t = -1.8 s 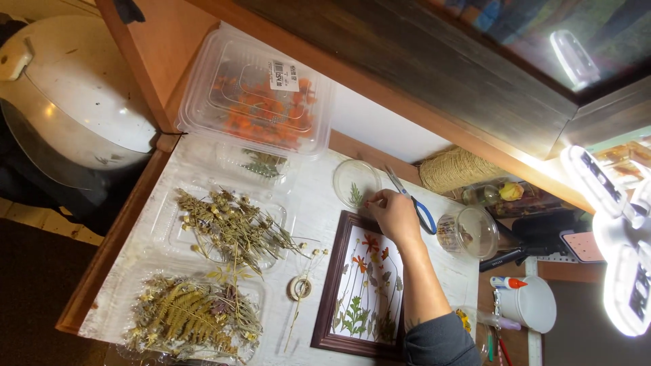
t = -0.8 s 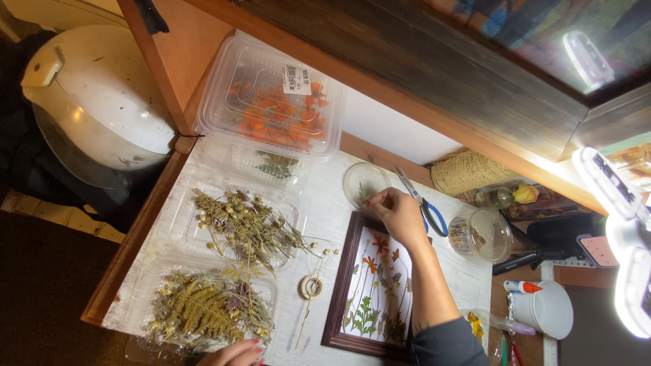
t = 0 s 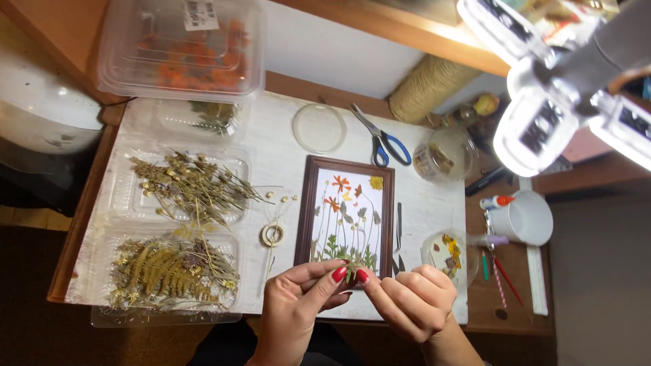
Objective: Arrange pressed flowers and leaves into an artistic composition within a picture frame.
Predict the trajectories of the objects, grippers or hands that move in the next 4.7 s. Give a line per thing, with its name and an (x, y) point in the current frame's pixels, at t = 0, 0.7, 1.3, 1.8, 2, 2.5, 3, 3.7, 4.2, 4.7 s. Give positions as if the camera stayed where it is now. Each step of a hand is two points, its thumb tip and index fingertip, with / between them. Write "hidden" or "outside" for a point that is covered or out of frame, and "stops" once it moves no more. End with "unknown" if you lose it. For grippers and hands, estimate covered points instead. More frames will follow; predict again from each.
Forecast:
green pressed leaf sprig: (352, 268) (366, 302) (376, 272) (340, 272) (336, 269) (332, 267) (325, 265) (317, 265) (331, 266) (335, 264)
left hand: (335, 274)/(345, 263) (347, 299)/(358, 306) (327, 284)/(340, 283) (337, 276)/(337, 268) (332, 271)/(332, 264) (328, 269)/(328, 262) (325, 269)/(324, 262) (316, 269)/(317, 265) (328, 269)/(330, 264) (331, 270)/(330, 264)
right hand: (373, 281)/(368, 269) (383, 304)/(391, 303) (376, 290)/(380, 287) (351, 290)/(350, 291) (351, 288)/(348, 284) (346, 280)/(343, 282) (344, 277)/(341, 278) (406, 263)/(408, 255) (404, 272)/(407, 265) (353, 280)/(352, 274)

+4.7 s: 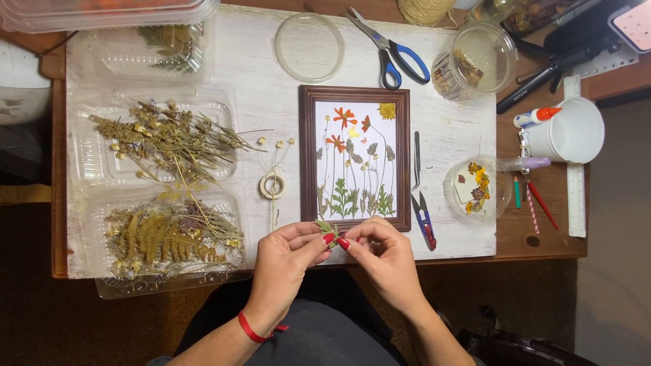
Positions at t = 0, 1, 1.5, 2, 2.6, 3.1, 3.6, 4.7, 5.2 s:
green pressed leaf sprig: (328, 230) (320, 231) (312, 233) (307, 234) (305, 233) (304, 235) stops
tiny green stem piece: hidden (344, 235) (372, 195) (358, 190) stops
left hand: (323, 238)/(324, 228) (320, 232)/(324, 223) (314, 234)/(319, 225) (307, 235)/(312, 226) (305, 235)/(310, 224) (305, 235)/(310, 226) stops
right hand: (349, 246)/(348, 239) (358, 234)/(357, 234) (377, 193)/(379, 194) (364, 185)/(369, 183) (371, 181)/(371, 174) (362, 192)/(358, 181) (366, 191)/(360, 180) (363, 197)/(361, 187) (365, 189)/(364, 182)

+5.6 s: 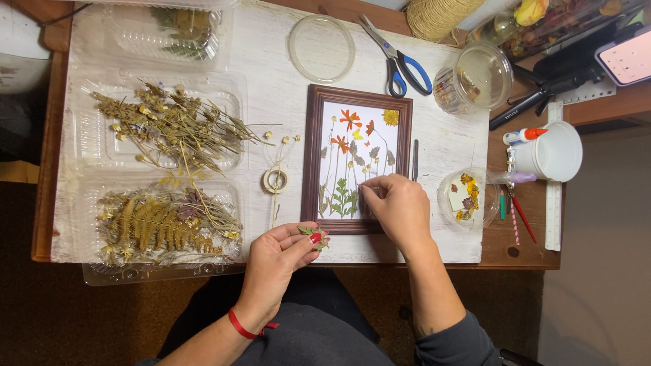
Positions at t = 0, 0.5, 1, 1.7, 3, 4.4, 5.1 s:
green pressed leaf sprig: (313, 237) (313, 236) (314, 236) (317, 234) (290, 88) (283, 91) (283, 91)
metal tweezers: (415, 162) (415, 162) (415, 162) (415, 162) (423, 159) (452, 156) (391, 155)
left hand: (311, 237)/(318, 227) (311, 237)/(318, 227) (310, 236)/(318, 226) (313, 236)/(321, 225) (289, 89)/(293, 78) (358, 245)/(365, 229) (366, 249)/(362, 207)
right hand: (365, 189)/(368, 186) (364, 189)/(367, 189) (377, 192)/(380, 188) (377, 192)/(379, 188) (421, 176)/(427, 179) (427, 174)/(446, 161) (376, 174)/(382, 173)

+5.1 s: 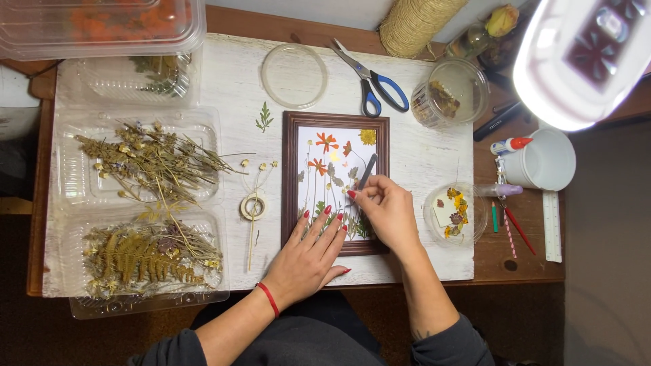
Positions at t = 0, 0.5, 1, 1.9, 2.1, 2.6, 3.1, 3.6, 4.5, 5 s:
tiny green stem piece: hidden hidden (345, 203) (274, 137) stops
metal tweezers: (365, 176) (357, 175) (362, 170) (286, 99) (335, 96) (391, 159) (304, 152) (239, 133) (211, 81) (230, 69)
clear clamshell box of green leaves: (140, 78) (140, 78) (140, 78) (140, 78) (140, 78) (140, 78) (140, 78) (140, 78) (157, 86) (155, 80)
plastic tub of orange flowers: (102, 22) (102, 22) (102, 22) (102, 22) (102, 22) (102, 22) (102, 22) (102, 22) outside outside
left hand: (347, 271)/(341, 229) (347, 272)/(340, 231) (334, 284)/(328, 245) (291, 305)/(286, 269) (292, 306)/(288, 275) (302, 310)/(300, 282) (248, 350)/(251, 334) outside/(188, 365) (10, 10)/(61, 45) outside/(18, 0)
right hand: (354, 195)/(361, 193) (349, 195)/(356, 193) (353, 191)/(357, 189) (284, 120)/(291, 119) (323, 121)/(330, 122) (379, 173)/(385, 172) (301, 163)/(301, 158) (241, 133)/(241, 143) (211, 78)/(209, 85) (229, 80)/(228, 79)

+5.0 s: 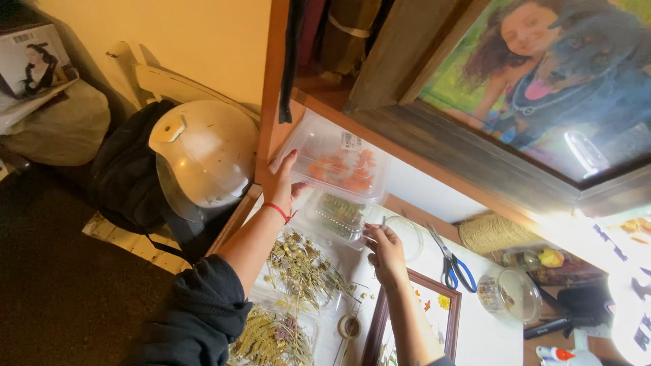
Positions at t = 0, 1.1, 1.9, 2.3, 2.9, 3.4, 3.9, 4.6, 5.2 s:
metal tweezers: (381, 226) (400, 322) outside outside outside (459, 242) (460, 304) outside outside
clear clamshell box of green leaves: (338, 217) (400, 263) outside outside (383, 334) (366, 352) (400, 333) (438, 342) (439, 345)
plastic tub of orange flowers: (338, 160) (345, 186) stops
left hand: (294, 152)/(287, 151) (325, 260)/(308, 236) outside/(253, 318) outside/(248, 318) (299, 291)/(306, 251) (311, 338)/(325, 272) (352, 305)/(346, 265) (395, 323)/(379, 283) (399, 336)/(376, 289)
right hand: (374, 230)/(370, 227) (386, 314)/(386, 311) outside outside (429, 352)/(443, 347) (438, 252)/(444, 254) (463, 350)/(461, 353) outside outside/(430, 353)

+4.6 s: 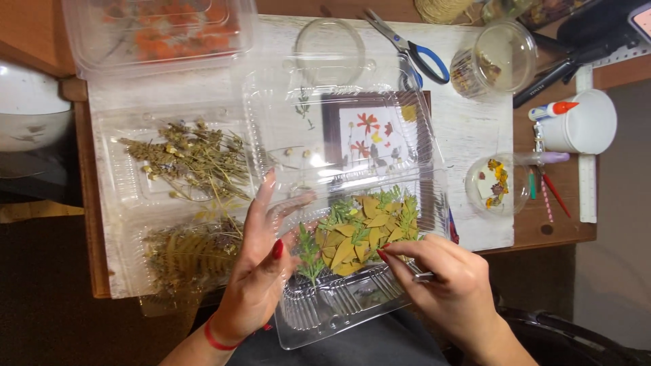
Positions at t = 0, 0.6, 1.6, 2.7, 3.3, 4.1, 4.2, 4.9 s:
metal tweezers: (422, 276) (390, 271) (415, 249) (411, 218) (390, 226) hidden hidden hidden
clear clamshell box of green leaves: (356, 239) (357, 244) (349, 250) (336, 248) (339, 245) (340, 248) (336, 247) (269, 215)
left hand: (280, 243)/(272, 172) (282, 268)/(271, 182) (279, 271)/(266, 186) (275, 255)/(260, 182) (262, 249)/(255, 174) (266, 251)/(257, 176) (265, 250)/(255, 176) (180, 248)/(154, 174)
right hand: (388, 259)/(392, 247) (367, 258)/(368, 235) (386, 242)/(389, 226) (405, 224)/(402, 208) (381, 231)/(373, 208) (385, 231)/(365, 216) (376, 231)/(349, 216) (432, 210)/(424, 205)

